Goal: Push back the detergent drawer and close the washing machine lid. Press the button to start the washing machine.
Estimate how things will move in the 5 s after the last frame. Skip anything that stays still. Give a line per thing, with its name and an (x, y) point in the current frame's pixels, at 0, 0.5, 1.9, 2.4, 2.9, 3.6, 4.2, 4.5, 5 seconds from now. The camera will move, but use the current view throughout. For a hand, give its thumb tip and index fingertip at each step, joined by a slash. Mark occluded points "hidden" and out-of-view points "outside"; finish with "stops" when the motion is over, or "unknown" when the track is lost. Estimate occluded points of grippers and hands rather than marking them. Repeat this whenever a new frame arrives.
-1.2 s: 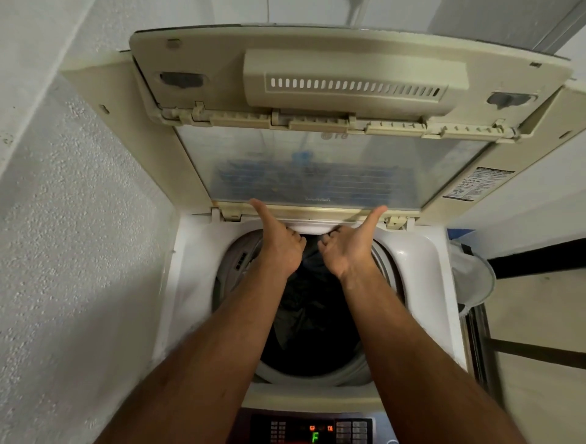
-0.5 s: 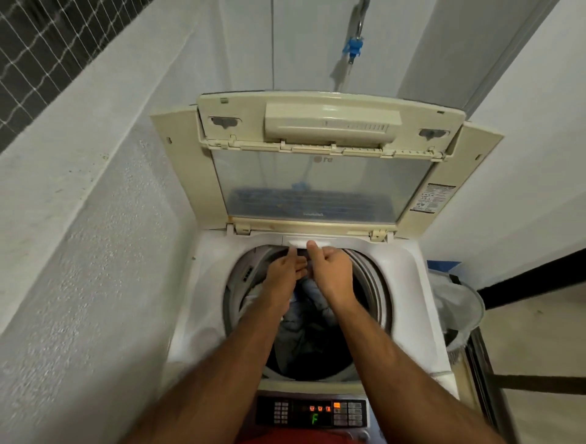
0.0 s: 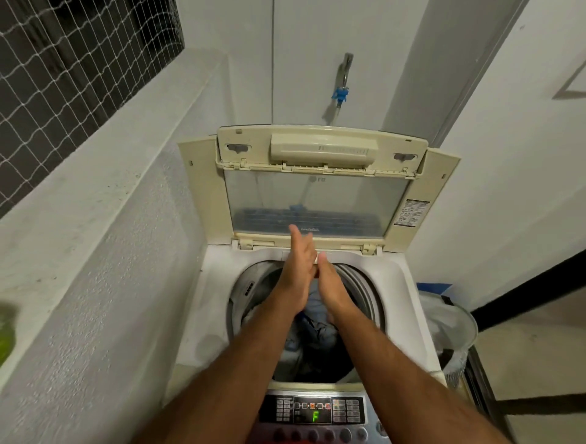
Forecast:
blue and cream washing machine lid: (313, 190) (313, 190) (315, 208) (315, 253) (310, 287) (308, 292) stops
left hand: (300, 227)/(317, 239) (273, 211)/(304, 219) (324, 169)/(275, 185) (315, 282)/(284, 288) (302, 362)/(277, 369) (307, 429)/(286, 360) outside/(285, 363) outside/(284, 367) outside/(263, 388)
right hand: (301, 254)/(299, 255) (294, 257)/(300, 225) (323, 170)/(360, 187) (322, 293)/(361, 301) (311, 384)/(345, 375) (315, 422)/(336, 363) (319, 426)/(341, 366) outside/(364, 433) outside

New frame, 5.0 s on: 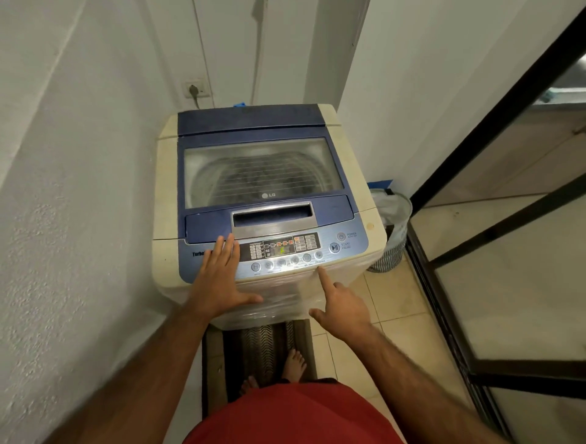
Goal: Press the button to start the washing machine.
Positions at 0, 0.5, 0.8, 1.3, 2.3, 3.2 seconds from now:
right hand: (310, 307)/(322, 261) (311, 305)/(321, 256) (318, 300)/(323, 250) (323, 296)/(322, 249) (338, 289)/(337, 242) (324, 291)/(325, 287)

